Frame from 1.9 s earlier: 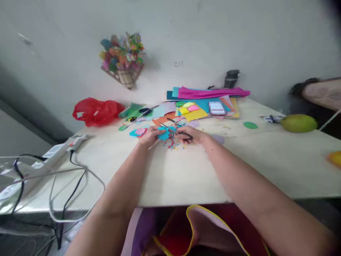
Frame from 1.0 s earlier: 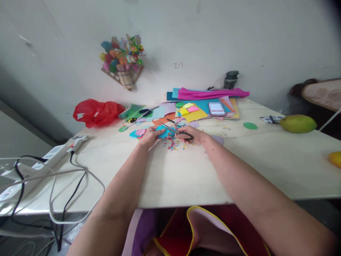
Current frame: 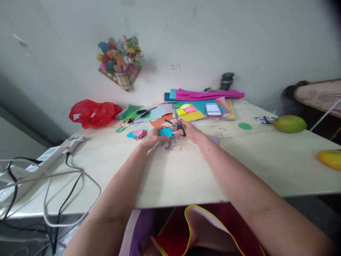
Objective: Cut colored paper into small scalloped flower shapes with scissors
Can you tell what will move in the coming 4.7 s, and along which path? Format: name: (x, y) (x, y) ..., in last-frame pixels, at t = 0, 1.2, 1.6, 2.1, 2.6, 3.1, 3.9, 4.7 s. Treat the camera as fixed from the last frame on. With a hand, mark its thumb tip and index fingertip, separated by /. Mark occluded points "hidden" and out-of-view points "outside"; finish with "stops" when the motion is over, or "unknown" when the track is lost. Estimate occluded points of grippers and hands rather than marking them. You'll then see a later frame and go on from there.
black-handled scissors: (179, 124) (178, 129) (176, 127) (178, 128) (186, 133) (189, 135) (188, 136) (193, 127)
blue scalloped paper flower: (166, 132) (169, 135) (168, 134) (169, 133) (171, 134) (174, 134) (175, 131) (179, 134)
right hand: (173, 133)/(175, 125) (172, 133)/(173, 127) (172, 133)/(173, 127) (171, 131)/(175, 127) (179, 135)/(182, 132) (182, 139)/(185, 136) (184, 138)/(184, 140) (187, 131)/(188, 128)

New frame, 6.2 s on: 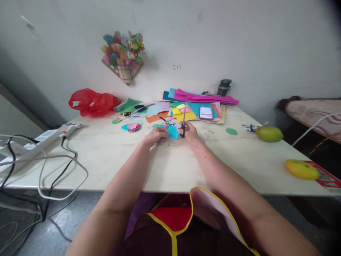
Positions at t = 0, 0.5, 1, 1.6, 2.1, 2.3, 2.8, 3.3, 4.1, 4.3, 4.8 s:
black-handled scissors: (184, 126) (180, 127) (182, 127) (181, 127) (181, 126) (180, 127) (177, 129) (174, 132) stops
blue scalloped paper flower: (172, 132) (170, 131) (168, 130) (168, 130) (167, 130) (168, 131) (164, 127) stops
left hand: (171, 135)/(167, 135) (168, 130)/(166, 131) (169, 130)/(166, 132) (169, 131)/(168, 131) (168, 131)/(167, 130) (169, 132)/(168, 132) (165, 127)/(164, 127) stops
right hand: (176, 129)/(181, 124) (174, 131)/(178, 126) (175, 130)/(178, 125) (175, 131)/(178, 125) (174, 130)/(178, 125) (174, 131)/(177, 125) (172, 131)/(174, 131) (170, 134)/(172, 137) stops

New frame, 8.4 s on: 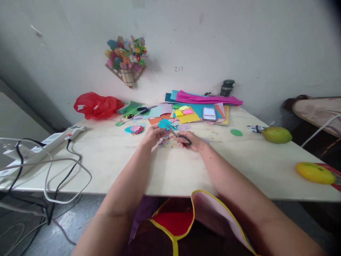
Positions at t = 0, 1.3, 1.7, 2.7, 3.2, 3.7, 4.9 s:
black-handled scissors: (178, 136) (179, 133) (180, 132) (181, 131) (180, 131) (183, 128) (201, 126)
blue scalloped paper flower: (165, 124) (166, 125) (167, 126) (137, 124) (132, 127) hidden (130, 128)
left hand: (166, 129)/(166, 128) (170, 130)/(168, 131) (170, 130)/(168, 133) (140, 124)/(140, 129) (134, 129)/(136, 131) (136, 124)/(137, 124) (162, 131)/(158, 124)
right hand: (174, 139)/(178, 141) (176, 134)/(176, 138) (178, 131)/(177, 136) (177, 131)/(179, 135) (177, 131)/(179, 136) (178, 131)/(180, 131) (197, 131)/(200, 126)

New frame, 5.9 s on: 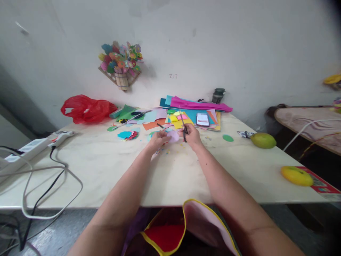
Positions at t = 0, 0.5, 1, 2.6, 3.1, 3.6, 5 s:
black-handled scissors: (184, 128) (183, 136) (183, 143) stops
lilac paper circle: (173, 136) (154, 126) (154, 127) (158, 128) (160, 129) (164, 133) (165, 135)
lilac scalloped paper flower: (179, 132) (179, 132) (179, 132) hidden (181, 124) (171, 130) (166, 134)
left hand: (172, 137)/(168, 139) (153, 128)/(150, 130) (154, 127)/(151, 131) (158, 129)/(155, 133) (161, 130)/(158, 132) (165, 134)/(163, 135) (166, 136)/(165, 135)
right hand: (179, 132)/(182, 126) (181, 142)/(183, 135) (186, 146)/(183, 142) unknown

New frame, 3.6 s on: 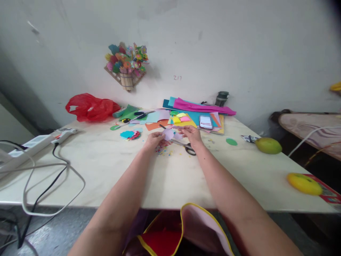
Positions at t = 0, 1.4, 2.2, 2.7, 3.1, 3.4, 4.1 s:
lilac paper circle: (167, 134) (168, 136) (169, 136) (169, 136) (169, 136) (169, 136) (165, 146)
right hand: (180, 129)/(182, 129) (177, 134)/(173, 130) (176, 135)/(172, 131) (175, 135)/(173, 133) (173, 135)/(174, 136) (176, 131)/(179, 133) (178, 130)/(180, 133)

